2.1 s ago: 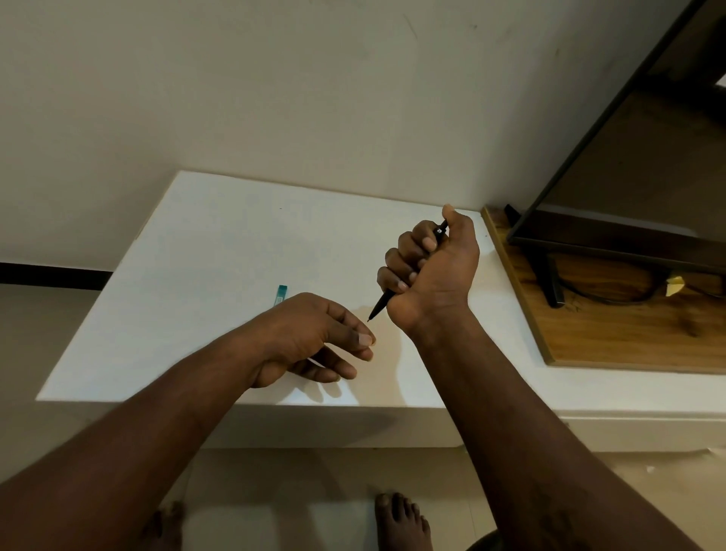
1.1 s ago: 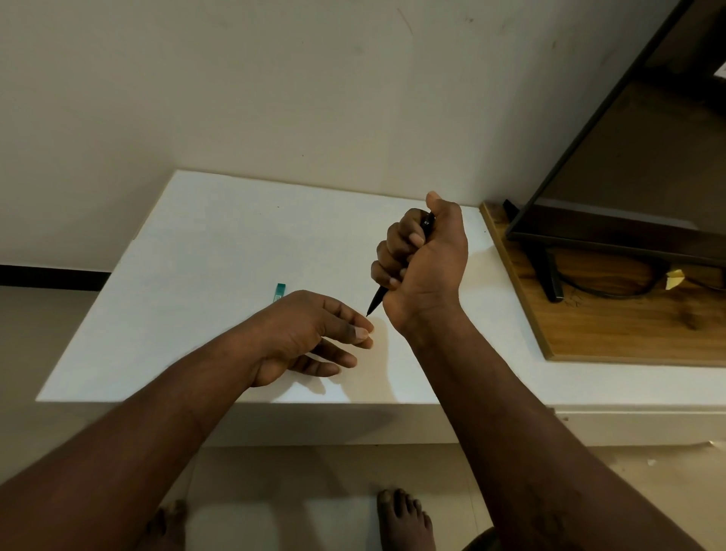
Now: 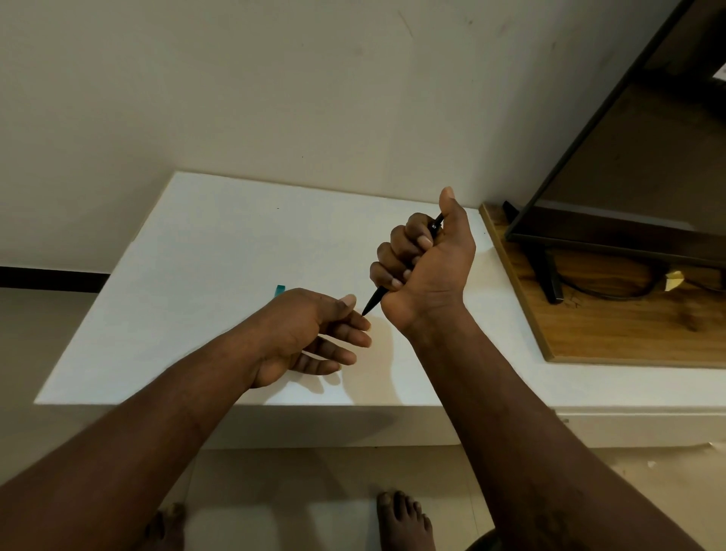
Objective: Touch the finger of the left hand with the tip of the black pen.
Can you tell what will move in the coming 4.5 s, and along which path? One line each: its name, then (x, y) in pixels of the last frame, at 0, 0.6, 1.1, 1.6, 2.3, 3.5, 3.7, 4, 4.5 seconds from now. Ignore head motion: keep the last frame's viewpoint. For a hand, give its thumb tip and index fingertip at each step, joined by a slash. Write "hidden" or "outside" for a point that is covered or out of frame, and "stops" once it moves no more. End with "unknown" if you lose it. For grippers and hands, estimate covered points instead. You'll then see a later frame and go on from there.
black pen-style mechanical pencil: (403, 265) (406, 265) (405, 265) (406, 265) (403, 264) (413, 262) (416, 261) stops
left hand: (350, 297)/(366, 326) (349, 278)/(365, 325) (347, 285)/(363, 325) (346, 288)/(364, 326) (349, 290)/(364, 319) (353, 299)/(366, 322) (354, 299)/(365, 323) (353, 294)/(365, 318) (352, 285)/(364, 320)
right hand: (435, 199)/(424, 251) (433, 205)/(428, 250) (434, 205)/(427, 252) (437, 203)/(428, 252) (435, 203)/(426, 251) (447, 206)/(437, 248) (450, 207)/(439, 247) (455, 207)/(442, 246) (456, 207)/(443, 247)

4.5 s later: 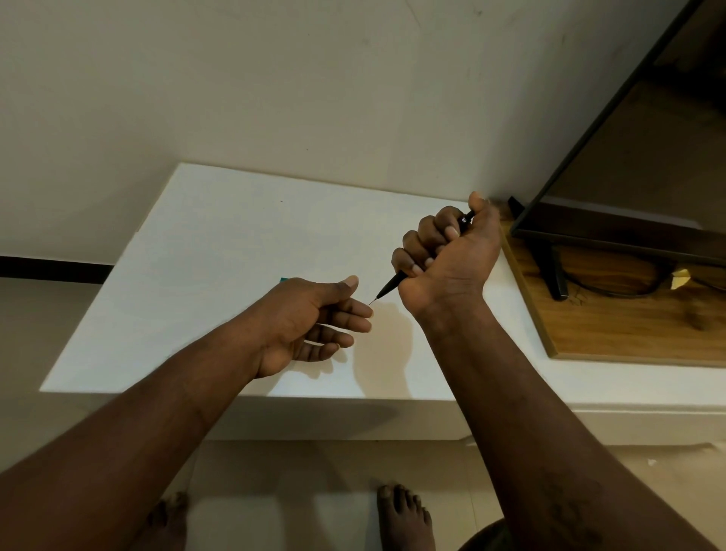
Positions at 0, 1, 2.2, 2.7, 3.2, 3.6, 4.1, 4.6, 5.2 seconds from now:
right hand: (463, 201)/(449, 241) (462, 200)/(448, 240) (462, 201)/(449, 240) (463, 202)/(451, 239) (466, 201)/(453, 240) (468, 202)/(453, 239) (469, 202)/(455, 238) (481, 194)/(452, 238) (471, 194)/(450, 238)

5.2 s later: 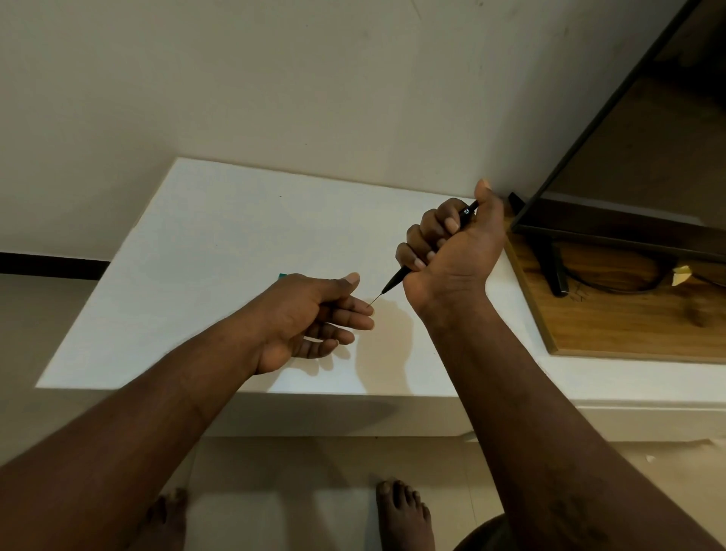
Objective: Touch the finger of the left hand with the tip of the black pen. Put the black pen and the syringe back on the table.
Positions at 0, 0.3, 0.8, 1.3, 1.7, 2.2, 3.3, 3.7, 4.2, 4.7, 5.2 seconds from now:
black pen-style mechanical pencil: (430, 248) (427, 248) (426, 248) (422, 251) (417, 252) (413, 252) (397, 238) (387, 217) (354, 223) (344, 269) (342, 289)
left hand: (357, 276)/(368, 311) (358, 276)/(368, 312) (358, 276)/(368, 312) (359, 276)/(372, 309) (358, 272)/(374, 306) (360, 272)/(373, 308) (349, 259)/(364, 300) (343, 266)/(346, 273) (335, 261)/(339, 271) (320, 285)/(312, 278) (288, 324)/(281, 257)
right hand: (472, 188)/(451, 233) (463, 192)/(450, 232) (461, 193)/(448, 232) (456, 193)/(443, 234) (449, 193)/(437, 236) (442, 192)/(429, 240) (443, 171)/(398, 227) (398, 188)/(360, 208) (341, 234)/(330, 253) (336, 284)/(352, 288) (340, 310)/(353, 299)

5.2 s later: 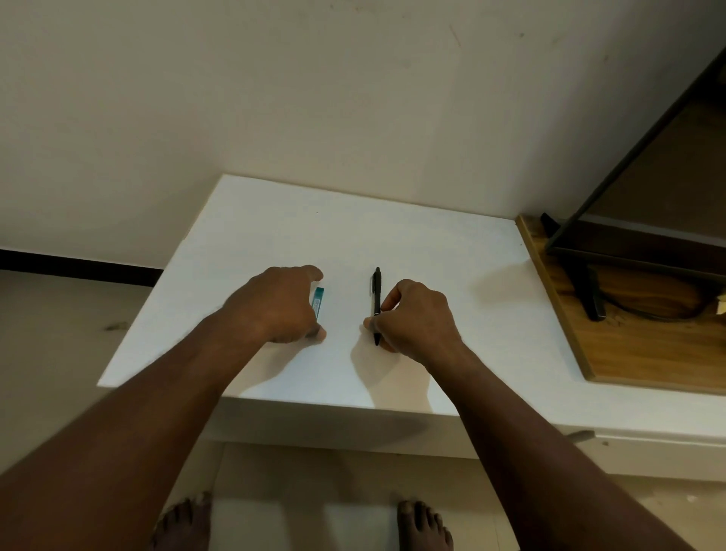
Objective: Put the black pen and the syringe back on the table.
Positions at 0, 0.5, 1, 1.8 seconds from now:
right hand: (374, 325)/(387, 316) (365, 329)/(382, 312) (357, 327)/(381, 310) (354, 313)/(384, 305)

